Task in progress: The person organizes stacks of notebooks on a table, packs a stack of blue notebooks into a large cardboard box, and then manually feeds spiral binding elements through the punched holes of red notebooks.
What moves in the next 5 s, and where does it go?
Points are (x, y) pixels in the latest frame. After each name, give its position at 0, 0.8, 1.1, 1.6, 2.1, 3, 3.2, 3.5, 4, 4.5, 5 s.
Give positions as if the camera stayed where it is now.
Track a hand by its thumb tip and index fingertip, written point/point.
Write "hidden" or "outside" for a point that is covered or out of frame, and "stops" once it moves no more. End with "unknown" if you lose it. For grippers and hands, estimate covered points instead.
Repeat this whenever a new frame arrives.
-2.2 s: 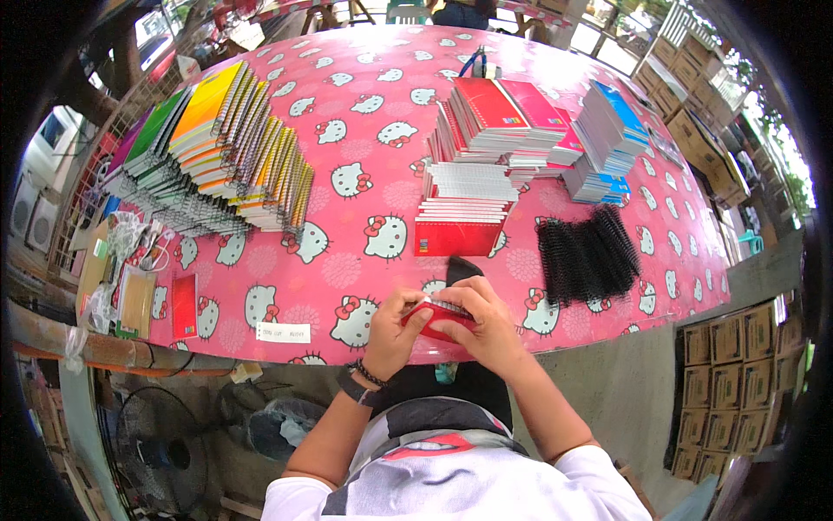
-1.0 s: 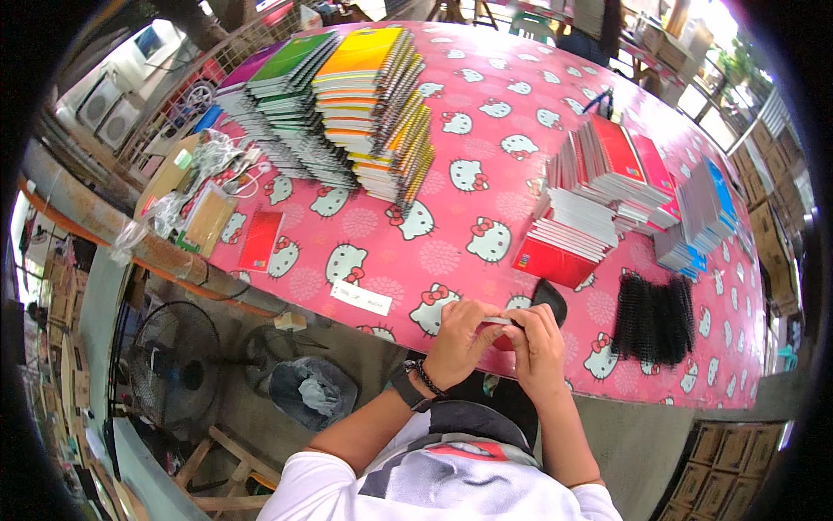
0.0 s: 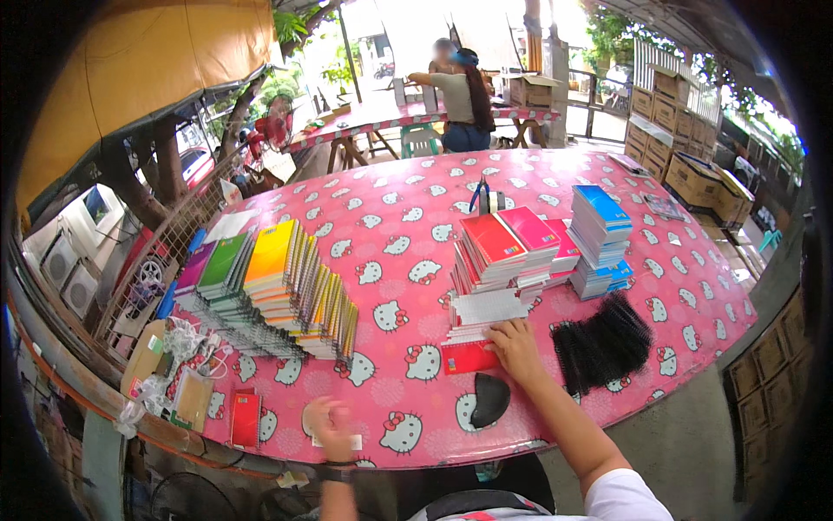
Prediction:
red notebook: (471, 356) (463, 432) (466, 433) (475, 431) (474, 438) (475, 441) (476, 440) (477, 437) (475, 436) (474, 439) (471, 444)
black rubber pad: (489, 399) (489, 399) (489, 399) (489, 399) (489, 399) (489, 399) (489, 399) (489, 399) (486, 402) (521, 401) (509, 443)
black spiral coil: hidden hidden (551, 344) (569, 340) (518, 422) (519, 428) (520, 429) (510, 430) (516, 438) (518, 446) (496, 453)
left hand: (343, 410)/(339, 406) (456, 438)/(465, 427) (465, 436)/(472, 423) (475, 436)/(479, 424) (474, 438)/(475, 428) (474, 440)/(475, 432) (473, 440)/(475, 432) (486, 442)/(487, 430) (496, 448)/(498, 437) (492, 454)/(492, 438) (477, 449)/(477, 437)
right hand: (490, 345)/(489, 332) (511, 411)/(513, 397) (550, 357)/(556, 338) (572, 347)/(570, 332) (526, 431)/(519, 419) (522, 432)/(509, 426) (523, 436)/(512, 430) (516, 428)/(506, 408) (493, 423)/(481, 390) (521, 417)/(518, 396) (521, 458)/(502, 441)

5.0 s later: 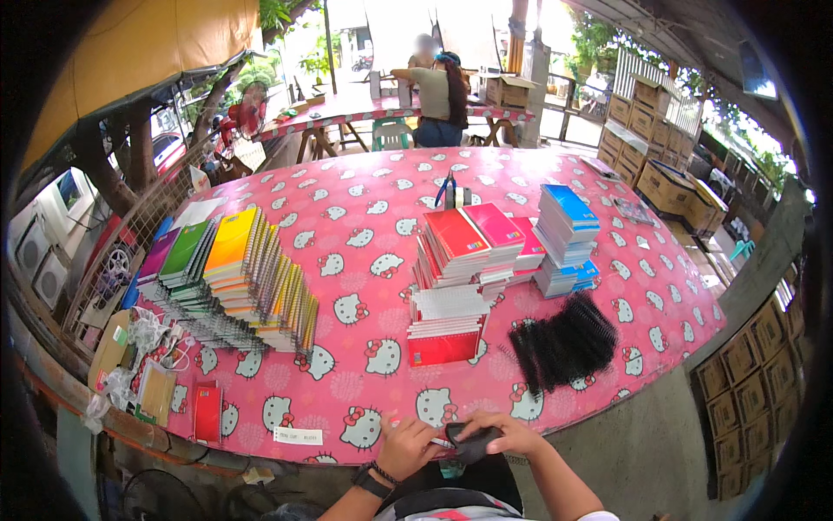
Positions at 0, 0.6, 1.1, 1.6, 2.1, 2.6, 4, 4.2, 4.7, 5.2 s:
red notebook: (432, 440) (427, 434) (434, 431) (426, 436) (429, 435) (431, 426) (415, 432) (415, 432) (207, 405) (205, 409)
black rubber pad: (471, 440) (463, 417) (457, 415) (445, 421) (440, 425) (447, 393) (426, 401) stops
black spiral coil: (458, 449) (440, 439) (434, 432) (428, 436) (436, 434) (427, 414) (412, 423) (407, 423) (224, 408) (218, 411)
left hand: (439, 445)/(439, 434) (434, 439)/(414, 404) (421, 432)/(407, 416) (418, 436)/(406, 422) (423, 437)/(412, 423) (421, 423)/(412, 411) (417, 428)/(414, 419) (416, 428)/(410, 419) (199, 424)/(196, 424) (216, 413)/(202, 416)
right hand: (484, 455)/(464, 438) (462, 432)/(460, 414) (459, 427)/(453, 412) (447, 430)/(439, 416) (445, 426)/(441, 411) (437, 416)/(439, 387) (418, 430)/(427, 415) (417, 428)/(420, 416) (464, 394)/(467, 369) (452, 338)/(450, 324)

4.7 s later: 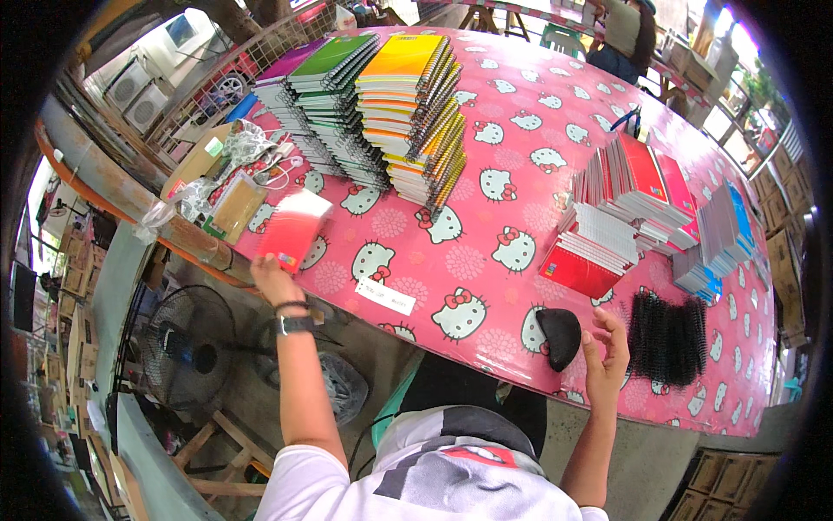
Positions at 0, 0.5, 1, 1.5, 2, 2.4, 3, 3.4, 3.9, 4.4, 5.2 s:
red notebook: (579, 272) (568, 267) (641, 291) (535, 334) (532, 327) (524, 340) (524, 343) (527, 348) (514, 341) (504, 341) (501, 321)
black rubber pad: (560, 335) (560, 335) (557, 338) (467, 260) (467, 260) (467, 260) (467, 260) (467, 260) (467, 260) (459, 262) (603, 318)
black spiral coil: hidden hidden hidden hidden (642, 312) (577, 348) (571, 351) (571, 352) (556, 350) (555, 363) hidden
left hand: (275, 249)/(272, 247) (300, 241)/(282, 240) (548, 326)/(549, 298) (528, 335)/(541, 314) (529, 333)/(548, 328) (515, 340)/(532, 335) (525, 343)/(531, 332) (523, 345)/(531, 339) (538, 361)/(542, 346) (530, 364)/(537, 351) (518, 341)/(527, 332)
right hand: (583, 335)/(597, 311) (589, 270)/(595, 255) (634, 306)/(648, 304) (536, 338)/(540, 322) (622, 325)/(626, 309) (570, 354)/(572, 340) (562, 358)/(563, 343) (562, 358)/(563, 345) (556, 356)/(554, 333) (494, 274)/(482, 260) (565, 344)/(576, 335)

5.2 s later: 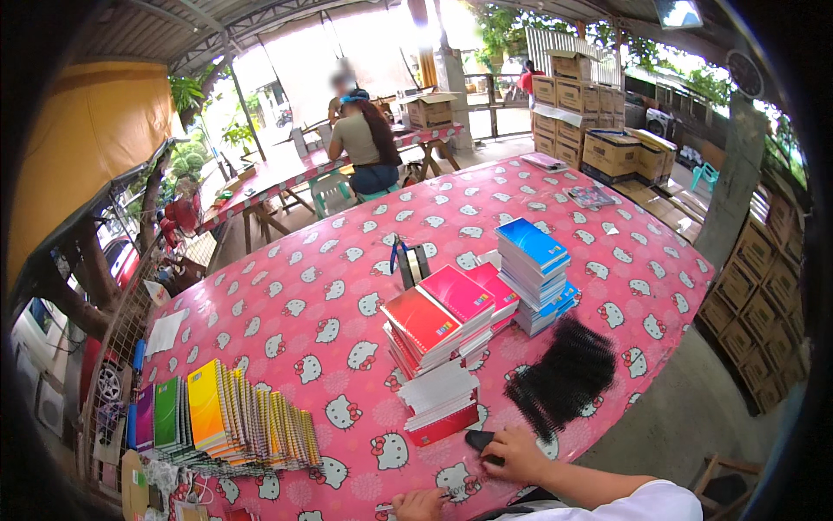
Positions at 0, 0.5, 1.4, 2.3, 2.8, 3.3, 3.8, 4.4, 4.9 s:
red notebook: (423, 501) (418, 508) (447, 496) (435, 503) (446, 491) (445, 490) (445, 494) (445, 512) outside
black rubber pad: (484, 445) (472, 467) (474, 464) (451, 482) (447, 474) (430, 492) (431, 471) stops
black spiral coil: hidden hidden (492, 490) (467, 499) (463, 489) (456, 491) (434, 484) (433, 508) outside
left hand: (446, 503)/(446, 493) (443, 505)/(440, 502) (453, 502)/(442, 492) (436, 500)/(403, 481) (433, 499)/(417, 491) (429, 494)/(416, 490) (432, 491)/(428, 487) (438, 507)/(431, 503) outside
right hand: (480, 474)/(483, 461) (483, 490)/(452, 476) (475, 477)/(471, 457) (451, 499)/(443, 489) (455, 487)/(444, 473) (441, 502)/(430, 489) (434, 493)/(426, 479) (435, 513)/(437, 501) (439, 489)/(431, 460)

